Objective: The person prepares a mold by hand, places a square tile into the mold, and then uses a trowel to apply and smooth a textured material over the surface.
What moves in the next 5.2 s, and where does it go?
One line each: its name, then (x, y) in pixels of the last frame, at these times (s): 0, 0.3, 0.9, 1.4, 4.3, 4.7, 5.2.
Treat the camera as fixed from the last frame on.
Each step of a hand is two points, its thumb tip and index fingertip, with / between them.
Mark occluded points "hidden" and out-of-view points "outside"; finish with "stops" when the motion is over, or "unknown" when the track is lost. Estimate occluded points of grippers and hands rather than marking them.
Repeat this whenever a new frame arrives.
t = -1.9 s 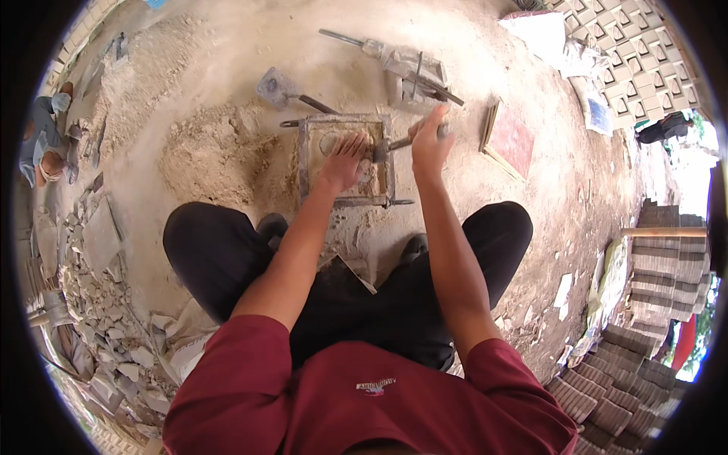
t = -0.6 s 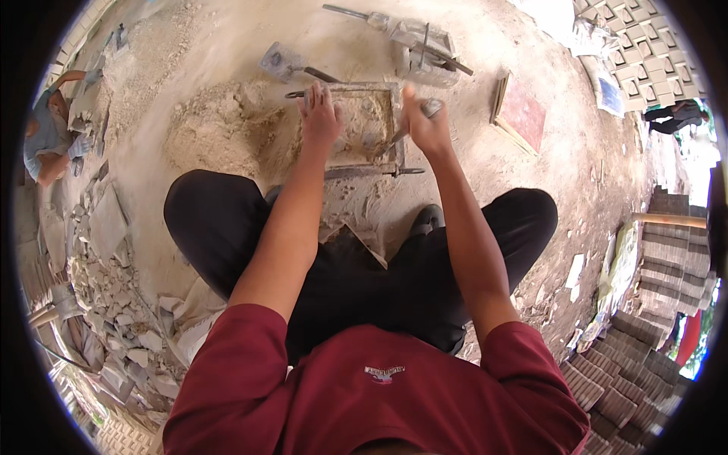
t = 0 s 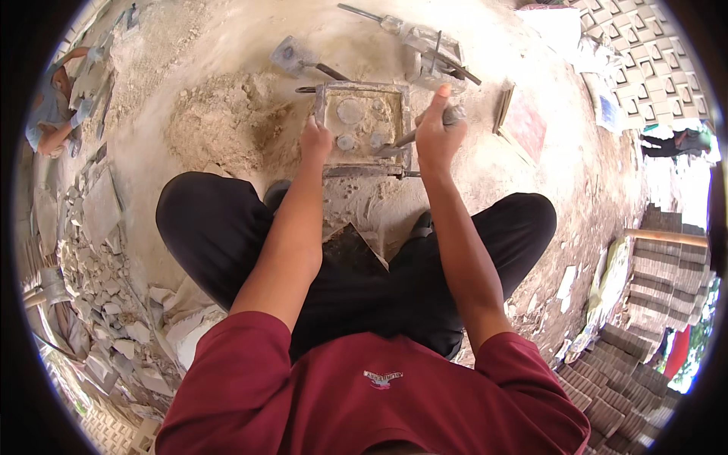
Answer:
metal hand tamper with block head: (414, 134) (421, 138) (383, 130) (370, 128) (383, 118) (338, 111) (340, 112)
left hand: (320, 121)/(311, 115) (319, 119)/(312, 114) (321, 119)/(318, 114) (309, 121)/(313, 118) (304, 118)/(312, 122) (293, 114)/(306, 112) (305, 117)/(321, 116)
right hand: (438, 90)/(423, 126) (450, 96)/(433, 129) (405, 94)/(400, 132) (359, 94)/(361, 129) (399, 68)/(391, 104) (331, 63)/(340, 98) (339, 72)/(342, 96)

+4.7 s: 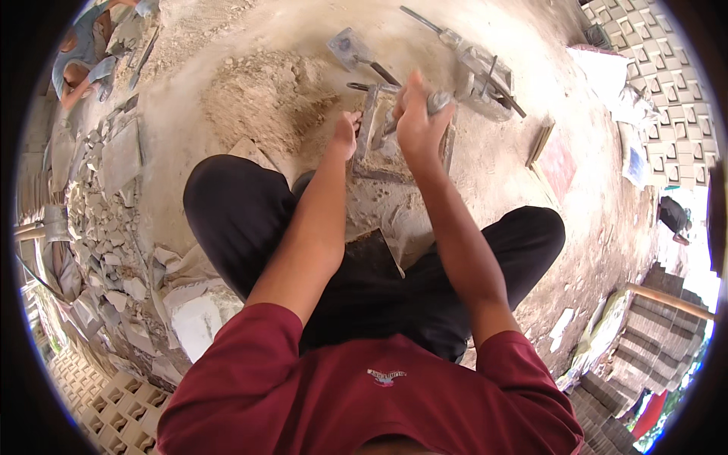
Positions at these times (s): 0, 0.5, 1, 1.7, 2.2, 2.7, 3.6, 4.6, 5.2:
metal hand tamper with block head: (409, 123) (405, 122) (433, 104) (425, 77) (411, 100) (433, 123) (419, 111) (447, 140) (451, 125)
left hand: (350, 108)/(361, 110) (361, 115)/(375, 118) (370, 122)/(383, 127) (353, 125)/(365, 143) (342, 123)/(354, 135) (367, 117)/(376, 132) (348, 117)/(358, 133) (402, 141)/(393, 117) (402, 144)/(395, 118)
right hand: (414, 76)/(414, 111) (413, 84)/(412, 108) (452, 73)/(447, 94) (438, 48)/(436, 66) (416, 73)/(411, 95) (436, 100)/(429, 121) (416, 89)/(422, 109) (477, 112)/(455, 137) (465, 95)/(455, 117)

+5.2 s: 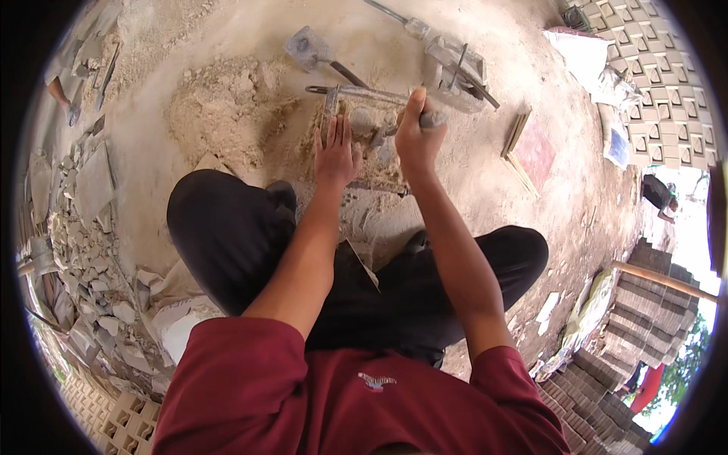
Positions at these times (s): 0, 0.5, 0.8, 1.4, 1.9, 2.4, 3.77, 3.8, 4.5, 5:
metal hand tamper with block head: (402, 127) (410, 97) (413, 108) (435, 126) (433, 101) (443, 101) (445, 105) (442, 106) (389, 77) (355, 65)
left hand: (356, 144)/(345, 118) (357, 145)/(348, 119) (353, 145)/(342, 119) (352, 146)/(340, 119) (353, 145)/(341, 118) (356, 145)/(345, 118) (384, 130)/(376, 106) (385, 129)/(379, 106) (326, 102)/(329, 114) (324, 108)/(331, 124)
right hand: (415, 92)/(406, 117) (414, 51)/(412, 82) (413, 73)/(421, 100) (439, 110)/(452, 130) (430, 84)/(446, 103) (466, 55)/(470, 89) (476, 66)/(463, 93) (471, 65)/(461, 93) (391, 51)/(399, 72) (353, 37)/(363, 60)

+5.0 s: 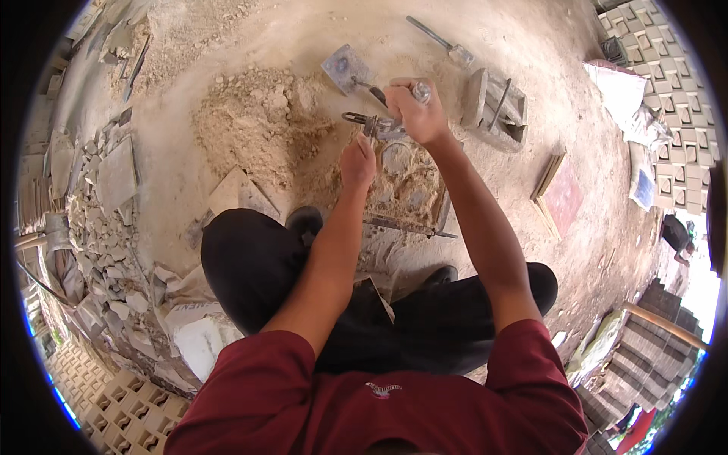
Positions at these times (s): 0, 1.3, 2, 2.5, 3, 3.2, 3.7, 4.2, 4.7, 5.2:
metal hand tamper with block head: (402, 111) (480, 145) (488, 154) (472, 134) (411, 122) (407, 125) (405, 127) (405, 125) (397, 126) (415, 131)
left hand: (361, 136)/(366, 152) (374, 131)/(367, 115) stops
right hand: (402, 79)/(410, 107) (492, 129)/(491, 150) (499, 138)/(497, 160) (478, 115)/(475, 132) (414, 97)/(418, 119) (412, 103)/(414, 122) (406, 106)/(405, 122) (406, 101)/(411, 122) (397, 105)/(403, 125) (414, 117)/(414, 127)

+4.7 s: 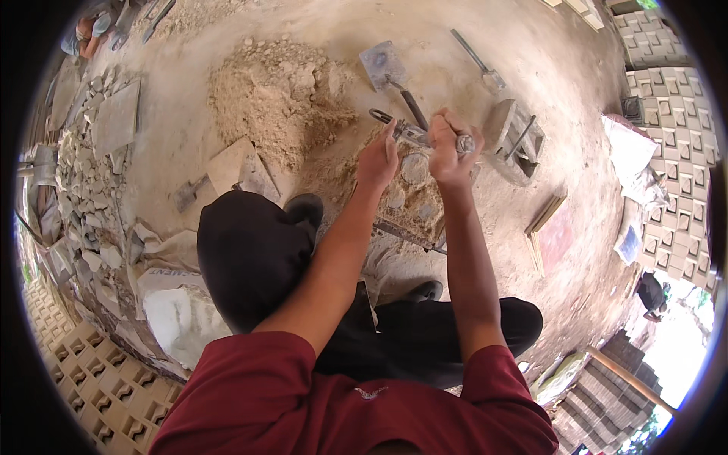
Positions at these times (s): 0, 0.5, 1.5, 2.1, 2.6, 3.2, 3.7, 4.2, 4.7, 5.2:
metal hand tamper with block head: (435, 139) (449, 149) (479, 165) (489, 177) (502, 190) (497, 193) (498, 206) (499, 227) (498, 247) (501, 260)
left hand: (392, 137)/(393, 119) (390, 136)/(389, 119) (392, 132)/(390, 115) (390, 136)/(390, 117) (391, 137)/(391, 118) (426, 173)/(424, 145) (430, 194)/(434, 165) (422, 215)/(432, 188) (423, 214)/(434, 178) (422, 219)/(430, 173)
right hand: (440, 119)/(440, 139) (451, 134)/(449, 144) (482, 157)/(481, 170) (499, 159)/(492, 181) (511, 178)/(503, 193) (535, 166)/(514, 179) (538, 180)/(514, 189) (546, 204)/(516, 213) (551, 222)/(517, 234) (555, 229)/(519, 237)

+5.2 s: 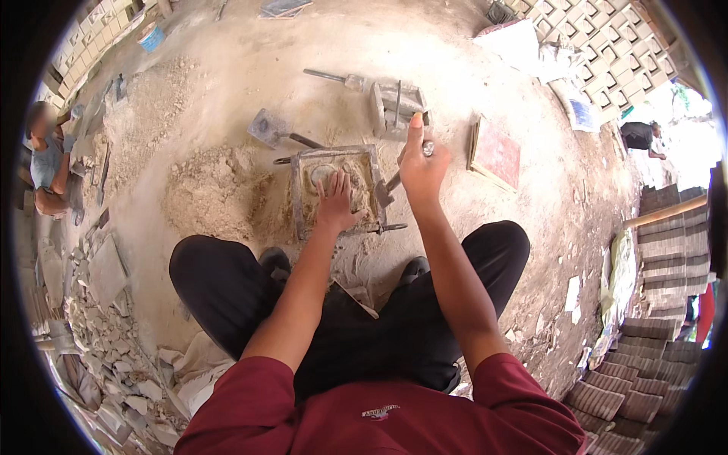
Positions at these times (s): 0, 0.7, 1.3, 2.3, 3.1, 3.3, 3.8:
metal hand tamper with block head: (402, 175) (389, 175) (398, 166) (393, 180) (398, 161) (408, 144) (389, 135)
left hand: (364, 211)/(345, 173) (344, 183)/(322, 161) (361, 194)/(354, 172) (355, 185)/(352, 171) (303, 173)/(289, 171) (304, 183)/(291, 184) (306, 182)/(294, 185)
right hand: (414, 118)/(404, 150) (402, 123)/(393, 153) (413, 124)/(397, 156) (404, 136)/(393, 156) (397, 132)/(392, 151) (413, 115)/(406, 138) (390, 109)/(383, 126)

